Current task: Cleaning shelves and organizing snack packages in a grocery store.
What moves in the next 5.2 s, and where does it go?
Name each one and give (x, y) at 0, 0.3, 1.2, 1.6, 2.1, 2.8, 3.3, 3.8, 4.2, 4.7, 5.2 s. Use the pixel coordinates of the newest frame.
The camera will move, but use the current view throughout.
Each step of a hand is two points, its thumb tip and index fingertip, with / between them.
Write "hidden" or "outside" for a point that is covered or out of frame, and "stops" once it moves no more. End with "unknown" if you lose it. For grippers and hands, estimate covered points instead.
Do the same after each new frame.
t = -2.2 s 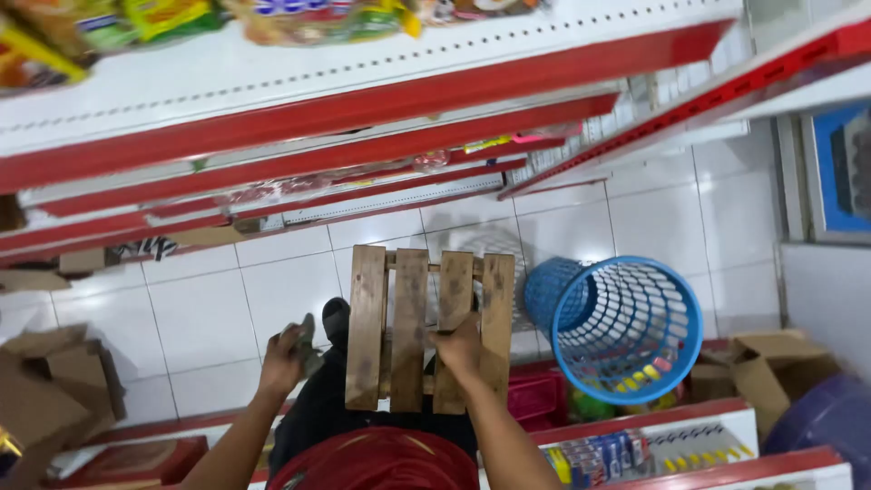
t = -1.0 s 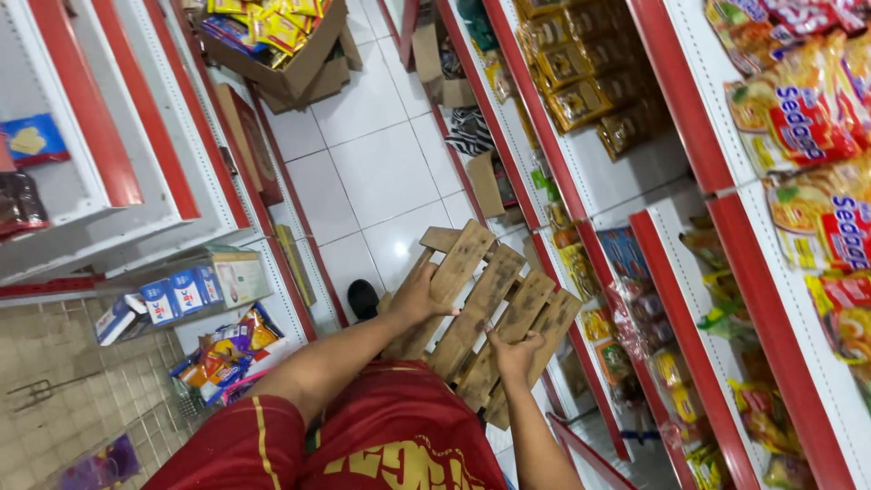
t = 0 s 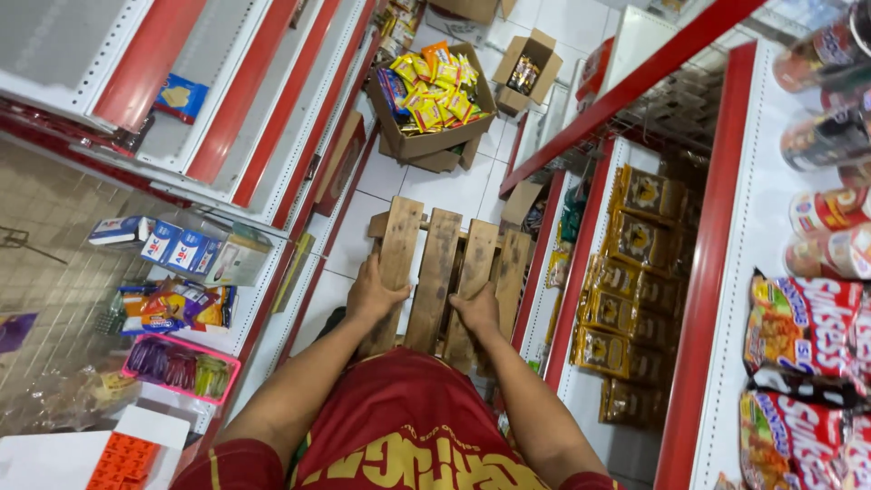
wooden slatted stool: (446, 283) (433, 258) (404, 229) (420, 262) (409, 256) (394, 261) (399, 249) (410, 248) stops
green checked cloth: hidden hidden hidden hidden (352, 296) hidden hidden (395, 255) (395, 254) (392, 258) (389, 262)
left hand: (411, 290)/(373, 254) (399, 269)/(359, 246) (389, 258)/(379, 274) (419, 293)/(393, 305) (371, 270)/(354, 265) (383, 286)/(377, 289) (387, 261)/(382, 244) (398, 261)/(393, 249) (395, 259)/(393, 247) (395, 259)/(394, 251) (395, 255)/(387, 252)
right hand: (452, 298)/(483, 289) (439, 265)/(470, 251) (408, 229)/(410, 202) (429, 261)/(429, 251) (401, 229)/(403, 226) (403, 250)/(404, 248) (404, 247)/(402, 235) (416, 184)/(423, 183) (422, 175)/(430, 173) (437, 172)/(454, 171) (419, 195)/(439, 184)

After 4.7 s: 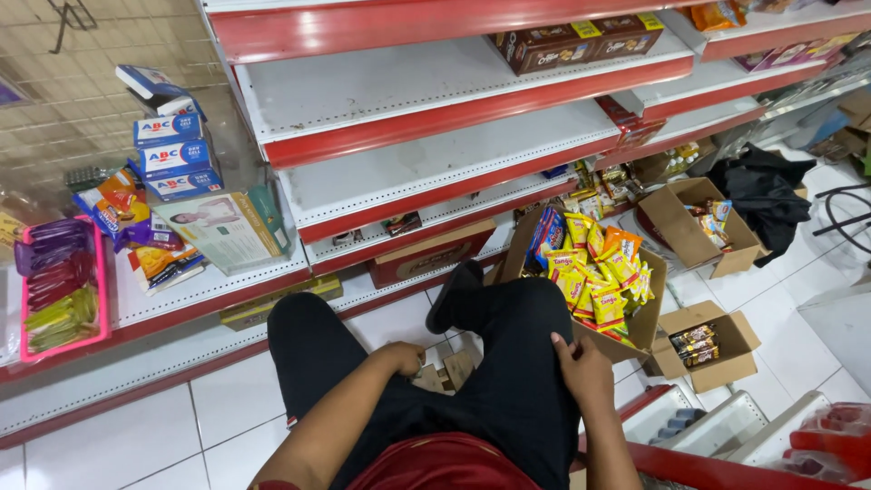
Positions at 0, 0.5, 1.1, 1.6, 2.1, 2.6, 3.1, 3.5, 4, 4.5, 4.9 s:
green checked cloth: (413, 367) (406, 367) (411, 376) (409, 378) (407, 378) (434, 377) (435, 378) (329, 392) outside outside (380, 423)
left hand: (415, 371)/(423, 362) (420, 367)/(416, 355) (426, 365)/(415, 362) (423, 365)/(411, 365) (420, 366)/(407, 365) (455, 363)/(444, 365) (450, 366)/(438, 369) (375, 375)/(369, 375) (287, 462)/(239, 484) outside (371, 398)/(353, 384)
right hand: (555, 337)/(573, 356) (513, 335)/(546, 350) (504, 347)/(529, 353) (507, 344)/(522, 350) (524, 351)/(537, 356) (519, 366)/(532, 373) (516, 396)/(534, 400) (486, 366)/(495, 368) (435, 385)/(439, 374) (435, 390)/(436, 379) (412, 410)/(384, 388)

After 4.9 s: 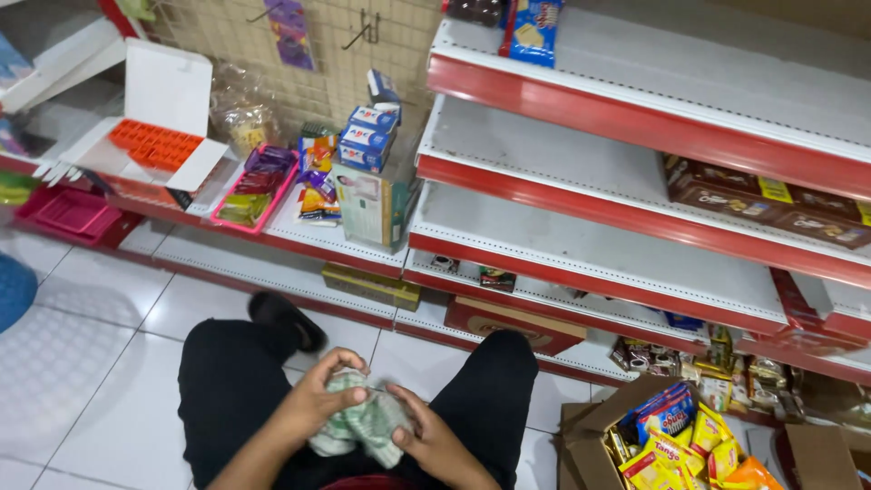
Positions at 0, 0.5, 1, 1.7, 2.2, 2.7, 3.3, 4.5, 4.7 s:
green checked cloth: (361, 419) (426, 427) (488, 425) (443, 389) (444, 398) (491, 407) (647, 105) (605, 57) (648, 72)
left hand: (366, 393)/(363, 373) (427, 378)/(427, 375) (471, 419)/(476, 404) (429, 409)/(436, 380) (432, 406)/(434, 396) (450, 384)/(465, 358) (571, 114)/(570, 77) (569, 87)/(558, 33) (570, 84)/(561, 35)
right hand: (391, 430)/(385, 398) (423, 449)/(433, 404) (513, 428)/(508, 418) (492, 404)/(479, 371) (442, 418)/(448, 387) (503, 404)/(498, 384) (610, 116)/(617, 92) (595, 47)/(604, 30) (603, 78)/(615, 59)

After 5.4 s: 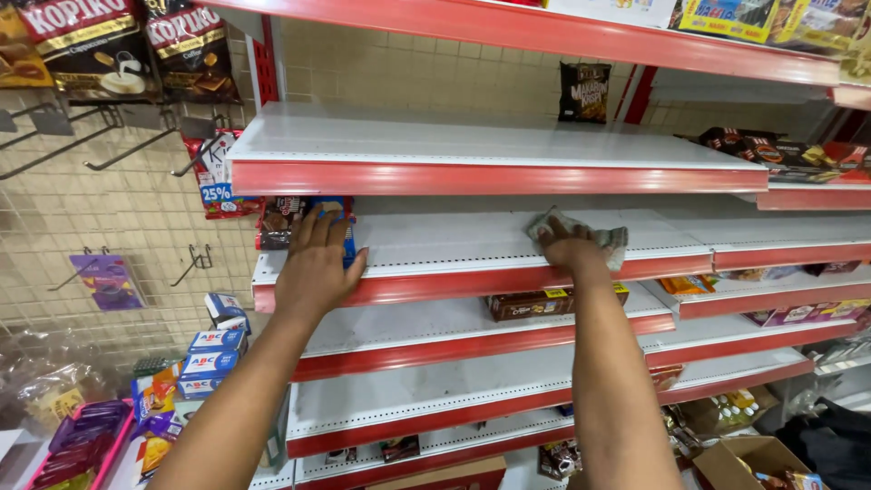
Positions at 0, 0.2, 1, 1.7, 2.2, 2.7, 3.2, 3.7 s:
green checked cloth: (577, 237) (526, 221) (675, 229) (556, 241) (431, 253) (306, 302) (532, 279) (697, 265)
left hand: (365, 251)/(344, 217) (367, 250)/(344, 218) (380, 257)/(353, 225) (380, 259)/(352, 220) (276, 269)/(268, 259) (248, 298)/(254, 285) (272, 294)/(254, 279) (236, 308)/(220, 303)
right hand: (543, 229)/(554, 217) (485, 216)/(492, 203) (636, 222)/(641, 213) (464, 193)/(471, 188) (402, 282)/(411, 260) (274, 341)/(264, 314) (508, 302)/(514, 281) (676, 269)/(692, 263)

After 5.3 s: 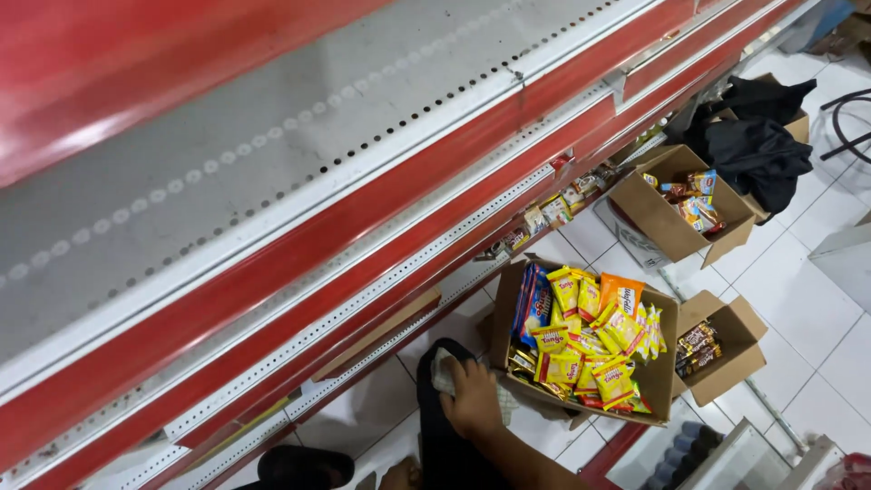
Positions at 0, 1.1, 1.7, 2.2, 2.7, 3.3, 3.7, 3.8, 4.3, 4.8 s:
green checked cloth: (463, 381) (533, 352) (534, 350) outside (403, 482) outside (387, 459) (385, 451) (388, 451) outside
yellow Tango wafer packet: hidden hidden hidden (370, 469) outside outside outside outside outside (332, 475)
left hand: (409, 468)/(406, 472) (303, 484)/(306, 473) outside outside/(373, 458) outside outside/(320, 471) outside/(318, 486) outside/(329, 482) outside/(321, 469) (285, 481)/(341, 449)
right hand: (443, 396)/(448, 358) (535, 366)/(533, 344) (538, 364)/(537, 344) (422, 454)/(408, 443) (398, 467)/(390, 451) (380, 484)/(370, 462) (392, 461)/(392, 430) (399, 461)/(393, 428) (397, 463)/(394, 436) outside

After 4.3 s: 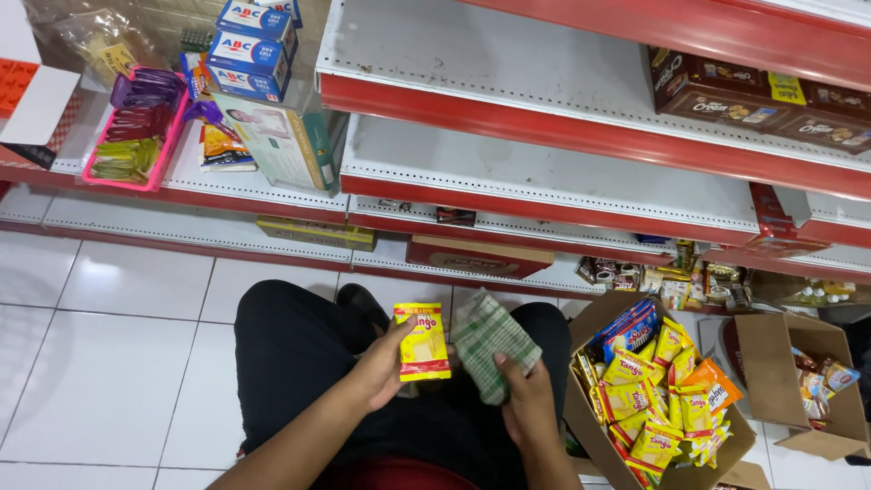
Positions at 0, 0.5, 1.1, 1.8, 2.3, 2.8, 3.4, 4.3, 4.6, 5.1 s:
green checked cloth: (491, 344) (430, 348) (441, 327) (462, 340) (612, 204) outside outside outside outside (638, 155)
yellow Tango wafer packet: (422, 342) (433, 329) (431, 362) (434, 311) (496, 130) outside outside outside outside outside
left hand: (413, 319)/(434, 317) (404, 304)/(448, 318) (436, 317)/(463, 315) (420, 310)/(409, 289) (477, 170)/(468, 132) outside outside (607, 4)/outside (604, 3)/outside (616, 209)/(585, 111)
right hand: (499, 356)/(498, 340) (446, 374)/(432, 344) (450, 359)/(459, 314) (438, 348)/(431, 327) (638, 213)/(627, 185) outside outside outside outside (642, 185)/(650, 157)

